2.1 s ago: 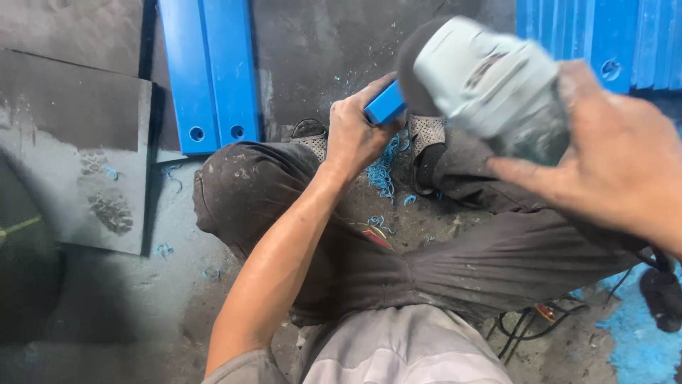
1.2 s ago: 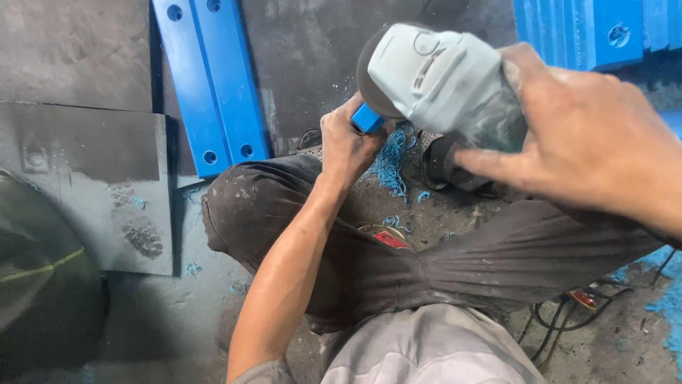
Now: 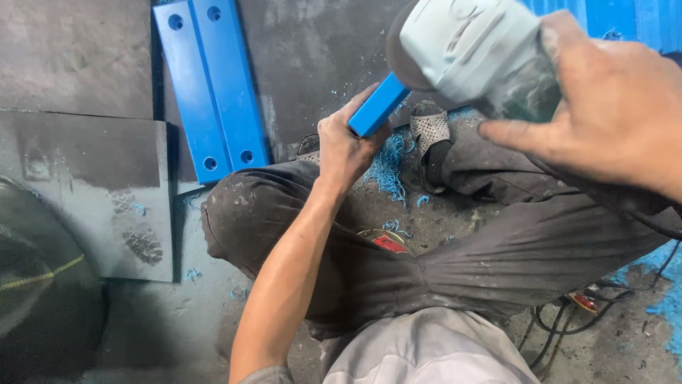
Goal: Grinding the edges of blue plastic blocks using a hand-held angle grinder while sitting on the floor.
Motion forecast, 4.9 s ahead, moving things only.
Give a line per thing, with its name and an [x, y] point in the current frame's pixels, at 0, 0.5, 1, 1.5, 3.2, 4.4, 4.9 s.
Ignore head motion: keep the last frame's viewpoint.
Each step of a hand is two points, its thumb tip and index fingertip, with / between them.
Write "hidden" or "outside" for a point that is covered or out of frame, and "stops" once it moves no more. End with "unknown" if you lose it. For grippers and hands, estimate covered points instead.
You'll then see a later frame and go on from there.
angle grinder: [509, 66] [529, 66] [532, 65] [456, 128] [655, 47] hidden hidden
blue plastic block with holes: [384, 100] [388, 96] [389, 96] [417, 47] [432, 100] [222, 133] [221, 119]
left hand: [387, 120]/[377, 83] [388, 122]/[378, 85] [387, 124]/[379, 88] [384, 121]/[377, 110] [424, 128]/[414, 86] [232, 207]/[217, 210] [237, 199]/[230, 209]
right hand: [493, 124]/[549, 37] [507, 122]/[569, 38] [505, 120]/[561, 28] [453, 177]/[484, 77] [681, 51]/[640, 80] unknown

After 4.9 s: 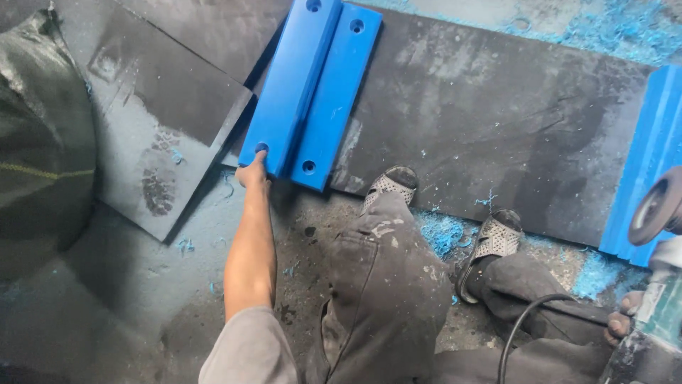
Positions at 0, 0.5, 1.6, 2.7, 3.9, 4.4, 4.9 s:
angle grinder: hidden [665, 329] outside outside hidden [526, 188] [451, 182]
blue plastic block with holes: [290, 77] [294, 87] [288, 97] stops
blue plastic block with holes: outside outside outside [625, 169] [527, 119] [487, 150] [500, 152]
left hand: [262, 151]/[250, 156] [269, 155]/[254, 168] [465, 69]/[465, 44] [604, 194]/[587, 172] unknown

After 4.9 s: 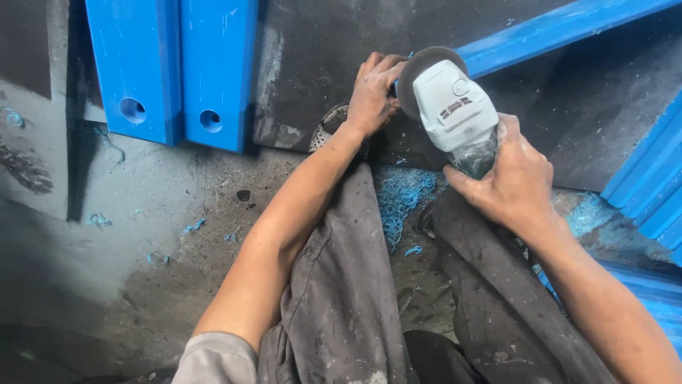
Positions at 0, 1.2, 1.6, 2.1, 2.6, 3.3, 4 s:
angle grinder: [467, 137] [468, 144] [503, 137] [620, 104] [601, 102] [499, 105] [476, 116]
blue plastic block with holes: [554, 32] [507, 54] [512, 55] [480, 61] [468, 61] [490, 43] [480, 48]
right hand: [451, 168]/[496, 119] [453, 176]/[503, 125] [478, 170]/[537, 124] [567, 130]/[644, 105] [556, 130]/[631, 94] [486, 144]/[540, 95] [473, 149]/[522, 93]

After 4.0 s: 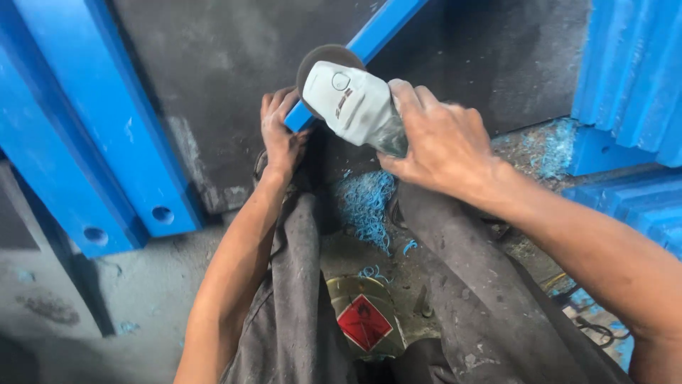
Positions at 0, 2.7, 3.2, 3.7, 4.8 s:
angle grinder: [373, 119] hidden outside hidden [505, 20]
blue plastic block with holes: [378, 30] [391, 17] [395, 24] [390, 25] [370, 43]
left hand: [316, 120]/[304, 88] [319, 109]/[307, 88] [323, 107]/[311, 85] [322, 112]/[310, 88] [313, 115]/[306, 90]

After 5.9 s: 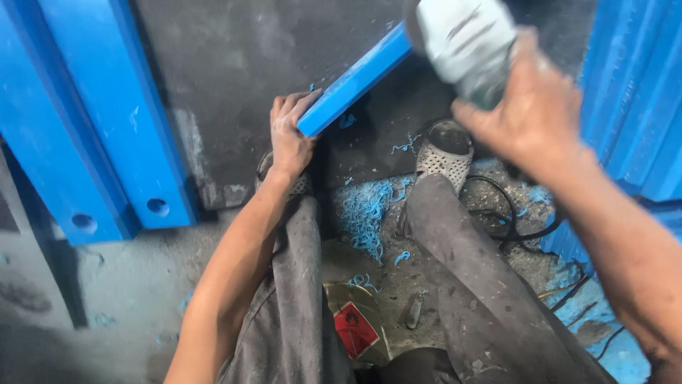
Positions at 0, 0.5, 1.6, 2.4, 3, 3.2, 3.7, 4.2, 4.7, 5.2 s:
angle grinder: [482, 66] [468, 86] [602, 15] [528, 143] [395, 168] [353, 172] [426, 120] [561, 69] [543, 78] [540, 82]
blue plastic block with holes: [373, 66] [364, 73] [408, 44] [390, 56] [361, 38] [360, 40] [346, 51] [336, 79] [323, 78] [323, 81]
left hand: [324, 121]/[319, 91] [323, 123]/[318, 90] [326, 123]/[321, 93] [265, 125]/[263, 89] [213, 83]/[201, 42] [215, 72]/[210, 41] [216, 76]/[216, 57] [183, 145]/[185, 136] [164, 140]/[183, 144] [171, 142]/[188, 147]
right hand: [459, 106]/[518, 47] [445, 132]/[496, 76] [567, 43]/outside [508, 168]/[536, 115] [384, 205]/[414, 138] [355, 206]/[373, 135] [410, 162]/[446, 103] [530, 85]/[593, 55] [506, 94]/[569, 61] [504, 104]/[565, 75]

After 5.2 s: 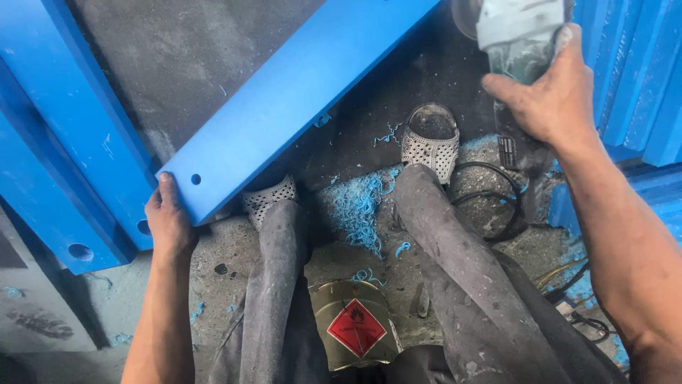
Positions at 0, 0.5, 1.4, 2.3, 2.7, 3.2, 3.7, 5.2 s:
angle grinder: [522, 53] [641, 113] outside outside outside outside outside outside
blue plastic block with holes: [304, 91] [258, 56] [296, 268] [467, 204] [449, 300] [378, 277] [387, 270] [395, 224]
left hand: [162, 177]/[182, 178] [132, 183]/[66, 114] [263, 324]/[165, 200] [405, 247]/[369, 210] [422, 306]/[375, 270] [422, 291]/[396, 256] [404, 287]/[390, 256] [394, 250]/[367, 215]
right hand: [488, 83]/[548, 41] [585, 146]/[661, 105] unknown

